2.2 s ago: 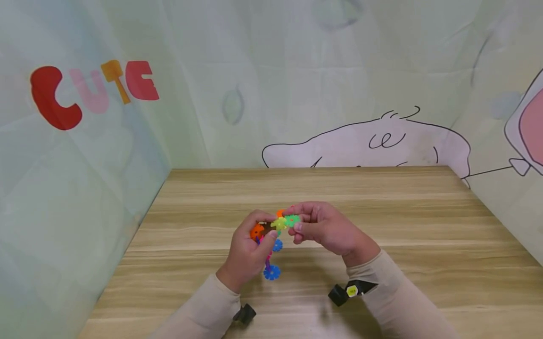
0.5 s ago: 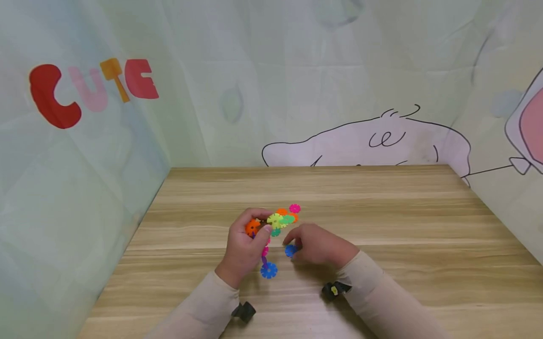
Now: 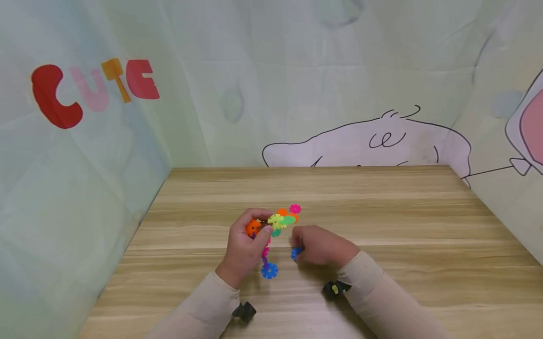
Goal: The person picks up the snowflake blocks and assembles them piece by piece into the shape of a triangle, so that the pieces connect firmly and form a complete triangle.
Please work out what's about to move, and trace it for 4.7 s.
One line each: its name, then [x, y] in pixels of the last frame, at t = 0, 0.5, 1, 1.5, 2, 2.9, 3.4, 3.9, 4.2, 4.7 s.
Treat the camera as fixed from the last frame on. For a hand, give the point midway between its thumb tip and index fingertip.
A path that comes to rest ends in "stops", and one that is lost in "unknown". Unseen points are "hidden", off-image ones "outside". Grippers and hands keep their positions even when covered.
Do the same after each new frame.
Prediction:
blue snowflake block: [296, 253] [298, 217] [300, 212] [297, 215] stops
orange snowflake block: [295, 219] [295, 219] [295, 219] hidden hidden hidden hidden hidden hidden [299, 233]
right hand: [285, 253] [285, 217] [287, 211] [284, 213] [283, 214] [285, 215] [283, 213] [286, 221] [282, 227] [288, 234]

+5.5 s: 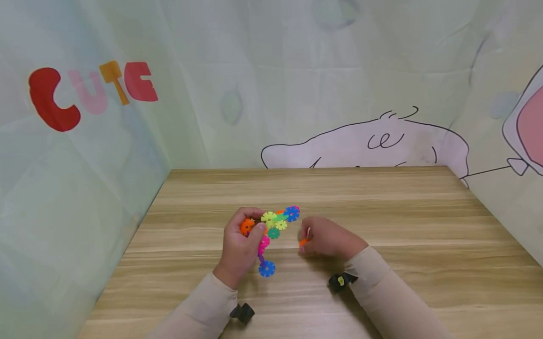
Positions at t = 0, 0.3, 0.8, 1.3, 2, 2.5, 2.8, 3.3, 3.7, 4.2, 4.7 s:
blue snowflake block: [291, 214] [288, 211] [289, 212] [290, 214] [290, 214] [291, 214] [293, 215] [295, 217] [296, 217] [296, 217] [300, 220]
orange snowflake block: [303, 245] [300, 218] [303, 208] [304, 211] [303, 211] [304, 211] [305, 213] [308, 214] [307, 214] [309, 216] hidden
right hand: [291, 243] [287, 216] [292, 208] [293, 209] [290, 210] [290, 210] [290, 212] [293, 214] [292, 214] [284, 209] [279, 223]

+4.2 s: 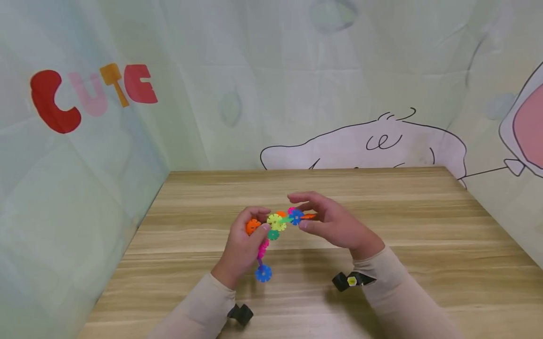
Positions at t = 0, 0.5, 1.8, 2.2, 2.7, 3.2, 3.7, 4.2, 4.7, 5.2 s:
multicolored snowflake block assembly: [267, 234] [269, 235] [269, 233] [267, 237] [266, 246] stops
light green snowflake block: [285, 220] hidden [284, 237] [281, 244] [279, 261] [281, 264] [284, 262] [285, 259] [285, 256] [287, 262]
blue snowflake block: [295, 218] [299, 221] [294, 237] [291, 243] [289, 261] [292, 266] [295, 261] [296, 257] [296, 254] [298, 261]
orange snowflake block: [308, 217] hidden [303, 239] [301, 245] [300, 266] [303, 270] [306, 264] [308, 258] [308, 255] [310, 263]
pink snowflake block: [266, 243] [266, 243] [266, 243] [266, 243] [266, 243] [267, 244] [296, 244] [303, 246] [295, 222] [282, 215]
left hand: [260, 217] [260, 215] [255, 212] [249, 206] [255, 210] [255, 211] [252, 211] [249, 211] [249, 210] [255, 215]
right hand: [283, 210] [278, 223] [272, 225] [267, 233] [259, 232] [261, 238] [285, 238] [293, 245] [282, 221] [273, 215]

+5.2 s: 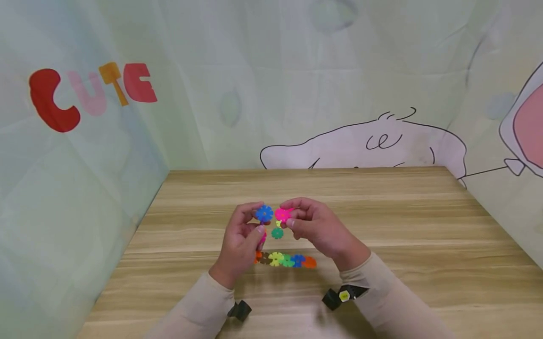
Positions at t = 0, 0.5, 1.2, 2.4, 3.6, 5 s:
pink snowflake block: [283, 215] [280, 220] [277, 223] [271, 216] [268, 214] [269, 221]
dark green snowflake block: [277, 233] [277, 233] [277, 233] [290, 237] [297, 228] [282, 221]
right hand: [273, 215] [268, 219] [264, 222] [280, 235] [283, 228] [270, 219]

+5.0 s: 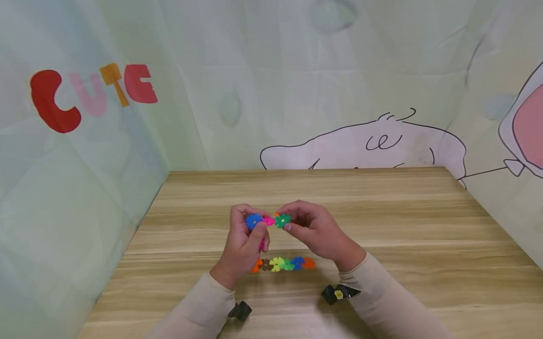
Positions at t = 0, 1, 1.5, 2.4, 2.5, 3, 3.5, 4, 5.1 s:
pink snowflake block: [269, 221] [269, 223] [268, 224] [260, 217] stops
dark green snowflake block: [283, 221] [282, 223] [280, 224] [272, 217] stops
orange snowflake block: [263, 230] [263, 230] [263, 230] [263, 230] [263, 230] [263, 230] [274, 233] [285, 235] [299, 243]
left hand: [251, 217] [252, 221] [253, 221] [243, 213] stops
right hand: [270, 219] [269, 222] [268, 222] [268, 218] [266, 224] [258, 225] [256, 225] [277, 228] [295, 243]

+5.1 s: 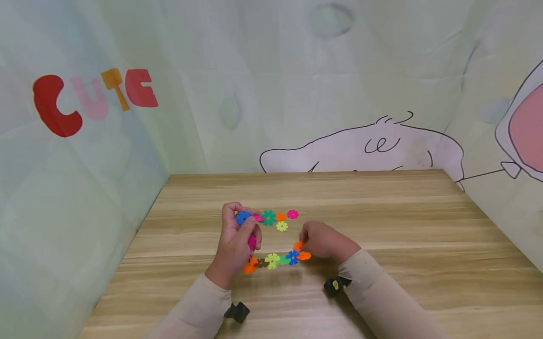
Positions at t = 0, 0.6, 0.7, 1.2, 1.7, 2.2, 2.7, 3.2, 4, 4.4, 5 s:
pink snowflake block: [258, 218] [258, 218] [258, 218] [262, 221] [264, 224] [267, 228] [260, 222] stops
dark green snowflake block: [268, 218] [268, 217] [269, 217] [272, 219] [275, 222] [278, 225] [270, 218] stops
orange snowflake block: [299, 246] [290, 221] [290, 217] [287, 216] [287, 221] [290, 224] [283, 217] stops
yellow snowflake block: [282, 226] [282, 226] [282, 226] [282, 226] [282, 226] [282, 226] [282, 226] [280, 226] [297, 234] [299, 238] [302, 243]
left hand: [240, 214] [241, 213] [242, 213] [254, 216] [259, 222] [261, 227] [255, 218] stops
right hand: [295, 245] [280, 219] [279, 215] [276, 216] [277, 221] [278, 223] [279, 212] [274, 227] [288, 230] [289, 241] [290, 245]

